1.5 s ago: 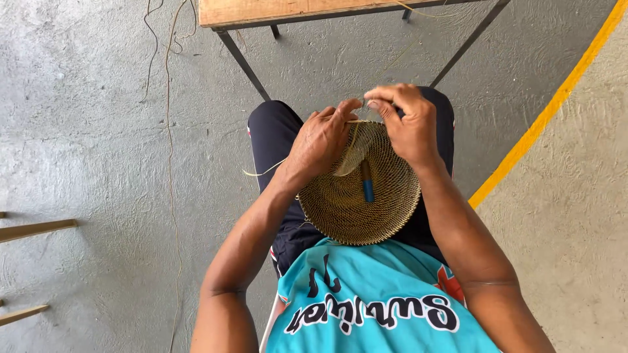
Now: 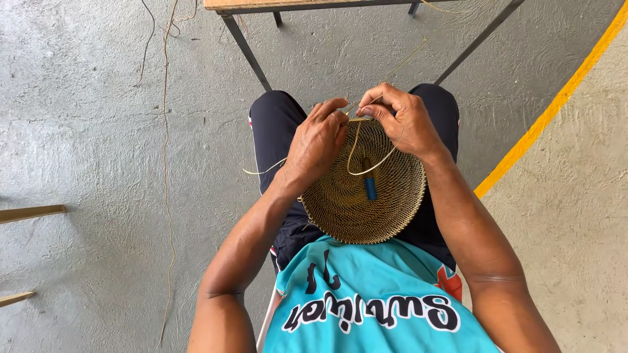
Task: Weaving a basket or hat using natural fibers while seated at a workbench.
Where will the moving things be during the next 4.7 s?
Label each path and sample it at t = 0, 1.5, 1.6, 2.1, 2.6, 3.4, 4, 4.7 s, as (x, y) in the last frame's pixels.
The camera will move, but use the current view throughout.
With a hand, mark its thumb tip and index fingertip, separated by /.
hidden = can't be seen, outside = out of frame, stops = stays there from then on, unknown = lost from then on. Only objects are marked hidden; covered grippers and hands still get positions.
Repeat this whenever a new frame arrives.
pale weaving fiber strand: (365, 172) (366, 150) (369, 153) (367, 144) (365, 147) (356, 142) (370, 124) (363, 91)
right hand: (365, 107)/(364, 106) (364, 114)/(363, 115) (364, 117)/(362, 117) (361, 113)/(360, 114) (363, 115)/(363, 119) (363, 118)/(363, 119) (376, 121)/(379, 104) (357, 127)/(363, 127)

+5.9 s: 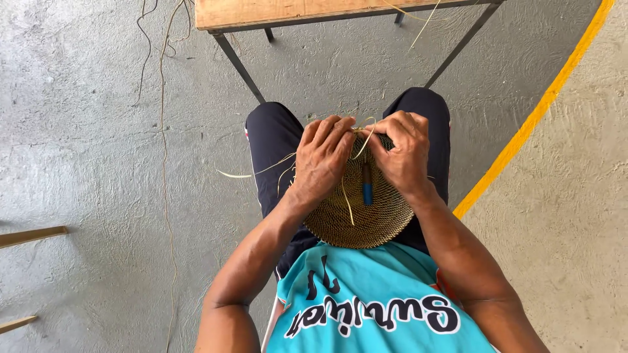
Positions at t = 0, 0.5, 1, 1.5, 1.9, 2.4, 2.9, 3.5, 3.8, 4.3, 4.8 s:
pale weaving fiber strand: (355, 157) (349, 159) (352, 153) (355, 138) (342, 201) (345, 205) (362, 167) stops
left hand: (351, 145)/(351, 131) (353, 130)/(345, 129) (345, 136)/(352, 126) (347, 128)/(342, 127) (349, 127)/(341, 127) (344, 128)/(340, 127) (341, 131)/(348, 114) (324, 140)/(324, 123) (331, 151)/(334, 133) (328, 147)/(329, 130) (324, 134)/(320, 127)
right hand: (360, 134)/(368, 130) (353, 143)/(357, 136) (356, 110)/(360, 110) (342, 170)/(340, 159) (289, 306)/(285, 292) (289, 323)/(270, 303) (404, 170)/(415, 135) (403, 150)/(415, 131) (379, 145)/(381, 131) (375, 143)/(375, 128) (403, 96)/(400, 85)

